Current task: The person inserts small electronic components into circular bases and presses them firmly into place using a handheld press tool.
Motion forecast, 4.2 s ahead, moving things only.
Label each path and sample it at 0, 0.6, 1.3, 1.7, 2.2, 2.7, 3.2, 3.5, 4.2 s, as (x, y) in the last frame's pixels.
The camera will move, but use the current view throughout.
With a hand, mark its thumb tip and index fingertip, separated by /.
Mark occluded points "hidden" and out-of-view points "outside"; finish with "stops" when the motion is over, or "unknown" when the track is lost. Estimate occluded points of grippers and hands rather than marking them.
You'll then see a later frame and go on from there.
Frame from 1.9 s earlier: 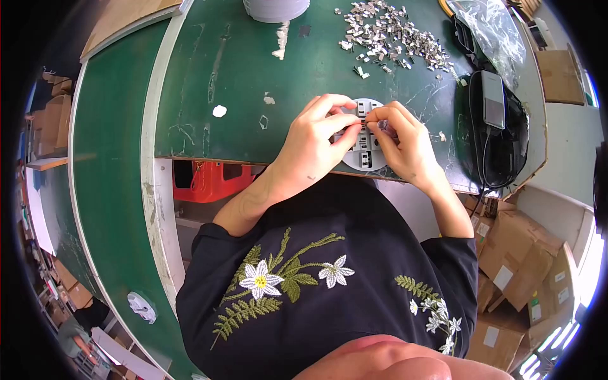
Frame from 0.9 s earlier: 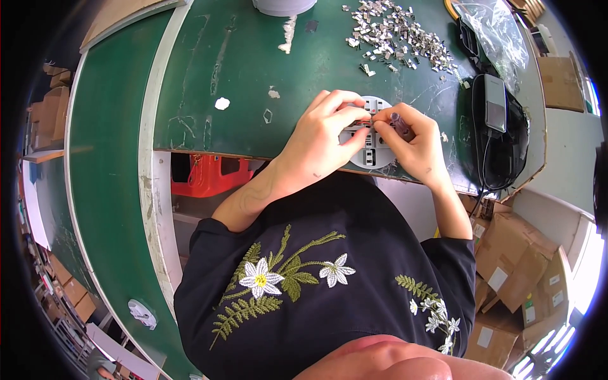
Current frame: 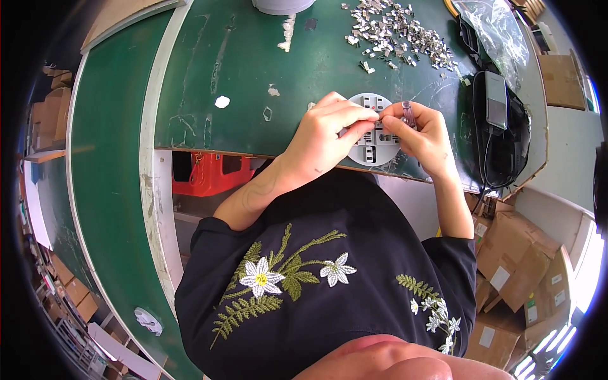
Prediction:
small tool with translucent purple handle: (409, 113) (406, 113) (405, 115) (405, 124) (404, 145) (400, 150) (394, 134) (390, 135) (398, 124)
left hand: (367, 129)/(376, 117) (368, 131)/(375, 118) (368, 136)/(374, 123) (367, 132)/(372, 119) (366, 131)/(371, 120) (364, 129)/(370, 120) (357, 127)/(363, 119) (356, 127)/(360, 120) (359, 125)/(367, 116)

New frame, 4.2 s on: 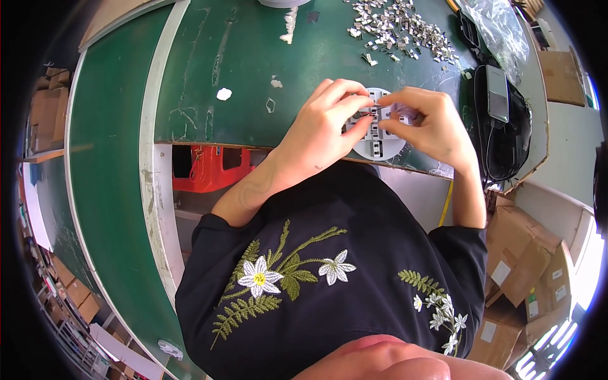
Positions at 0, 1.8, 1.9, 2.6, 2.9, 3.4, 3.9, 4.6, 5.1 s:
round gray plastic base: (375, 123) (377, 126) (378, 124) (302, 72) (259, 56) stops
round gray plastic base: hidden hidden hidden hidden outside outside (361, 118) (378, 125) (378, 125)
small tool with translucent purple handle: (403, 114) (459, 94) (466, 88) (491, 115) (442, 85) (376, 57) (443, 86) (430, 119) (430, 120)
small metal clip: hidden hidden hidden hidden hidden hidden (406, 83) (392, 114) (392, 108)
left hand: (364, 116)/(373, 106) (367, 140)/(376, 105) (367, 142)/(377, 104) (297, 117)/(284, 43) outside outside (365, 155)/(361, 94) (368, 114)/(367, 104) (378, 111)/(384, 105)
right hand: (393, 120)/(390, 114) (399, 92)/(402, 122) (425, 85)/(420, 116) (475, 93)/(462, 114) (412, 67)/(413, 78) (372, 59)/(376, 54) (408, 90)/(403, 80) (400, 123)/(398, 114) (401, 118)/(401, 111)

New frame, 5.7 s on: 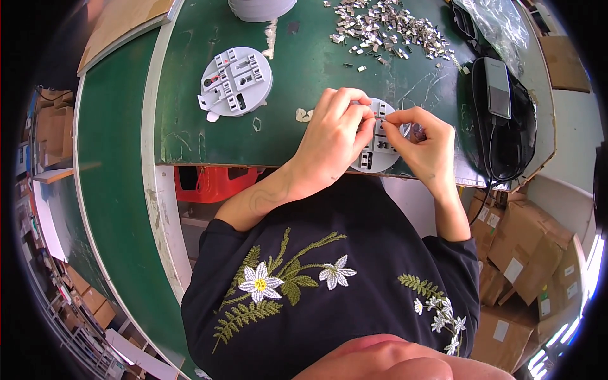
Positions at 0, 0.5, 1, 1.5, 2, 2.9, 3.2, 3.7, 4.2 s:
small tool with translucent purple handle: (415, 131) (410, 129) (386, 129) (361, 130) (435, 116) (452, 134) (445, 126) (461, 115) (450, 120)
small metal clip: (380, 119) (378, 117) (368, 125) hidden hidden hidden hidden hidden hidden
left hand: (367, 122)/(371, 117) (365, 124)/(369, 119) (356, 128)/(360, 124) (354, 131)/(360, 122) (364, 129)/(370, 126) (356, 141)/(367, 117) (357, 141)/(368, 117) (358, 150)/(366, 113) (365, 168)/(367, 98)
right hand: (390, 129)/(389, 122) (390, 128)/(389, 123) (389, 134)/(382, 127) (381, 135)/(372, 125) (401, 124)/(398, 115) (427, 125)/(422, 149) (418, 119)/(418, 141) (432, 107)/(424, 130) (430, 105)/(415, 128)

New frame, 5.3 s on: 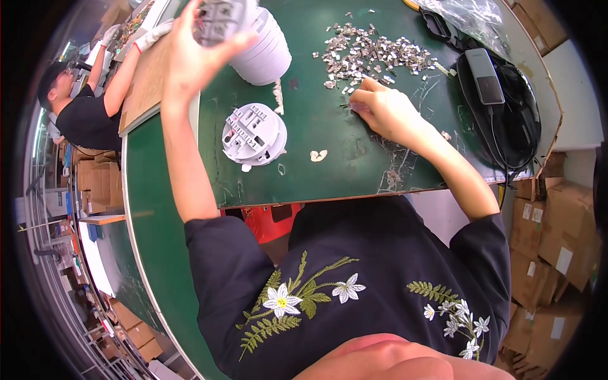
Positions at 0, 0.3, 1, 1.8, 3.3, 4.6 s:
round gray plastic base: (224, 19) (347, 149) (374, 157) stops
small tool with translucent purple handle: (360, 107) (381, 103) (415, 133) (415, 136) (395, 145) (411, 128)
small metal clip: hidden hidden (383, 140) (381, 149) (372, 146) hidden
left hand: (254, 41)/(219, 2) (360, 181)/(343, 128) (371, 171)/(368, 147) (366, 160)/(372, 153) (366, 156)/(369, 147) (361, 155)/(366, 145)
right hand: (362, 109)/(359, 101) (375, 112)/(370, 104) (393, 146)/(390, 140) (391, 150)/(390, 147) (386, 153)/(382, 146) (388, 145)/(385, 140)

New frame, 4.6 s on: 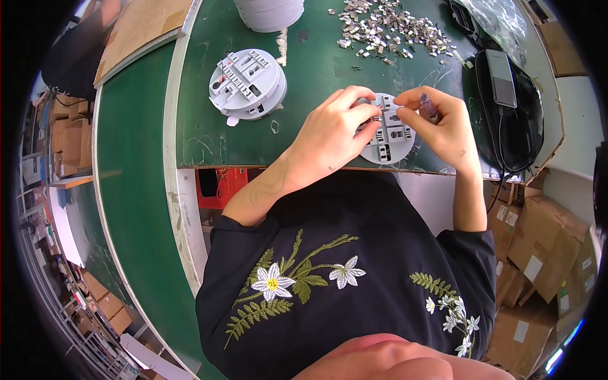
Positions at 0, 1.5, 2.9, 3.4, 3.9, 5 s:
round gray plastic base: (381, 128) (381, 128) (241, 66) stops
round gray plastic base: hidden hidden outside (359, 124) (378, 136) (382, 129)
small tool with translucent purple handle: (427, 106) (463, 107) (365, 64) (430, 80) (429, 110) (421, 121)
small metal clip: hidden hidden hidden (400, 76) (398, 108) (394, 120)
left hand: (369, 123)/(376, 114) (375, 146)/(378, 102) (316, 22)/outside (367, 161)/(362, 98) (389, 159)/(367, 110) (378, 125)/(384, 116)
right hand: (400, 119)/(397, 113) (438, 102)/(441, 130) (362, 62)/(358, 53) (409, 85)/(404, 79) (406, 116)/(401, 110) (404, 128)/(403, 122)

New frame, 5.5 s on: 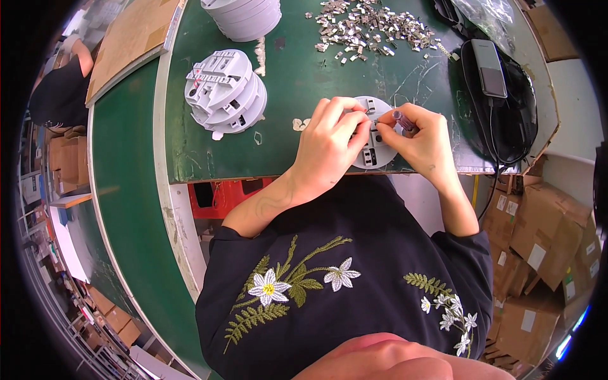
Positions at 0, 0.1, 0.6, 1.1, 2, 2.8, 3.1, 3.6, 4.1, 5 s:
small tool with translucent purple handle: (403, 122) (403, 121) (405, 123) (406, 125) (384, 123) (367, 118) (413, 102) (452, 101) (423, 118) (439, 91)
left hand: (362, 125)/(365, 119) (361, 124)/(365, 119) (360, 125)/(363, 121) (360, 126)/(363, 123) (356, 128)/(356, 122) (350, 130)/(356, 118) (355, 126)/(361, 118) (356, 135)/(359, 124) (367, 167)/(363, 104) (364, 173)/(350, 104)
right hand: (385, 130)/(385, 125) (385, 130)/(384, 125) (384, 131)/(383, 126) (384, 132)/(383, 126) (386, 129)/(378, 121) (375, 128)/(366, 122) (387, 115)/(382, 107) (413, 82)/(417, 121) (384, 99)/(394, 135) (411, 71)/(410, 109)

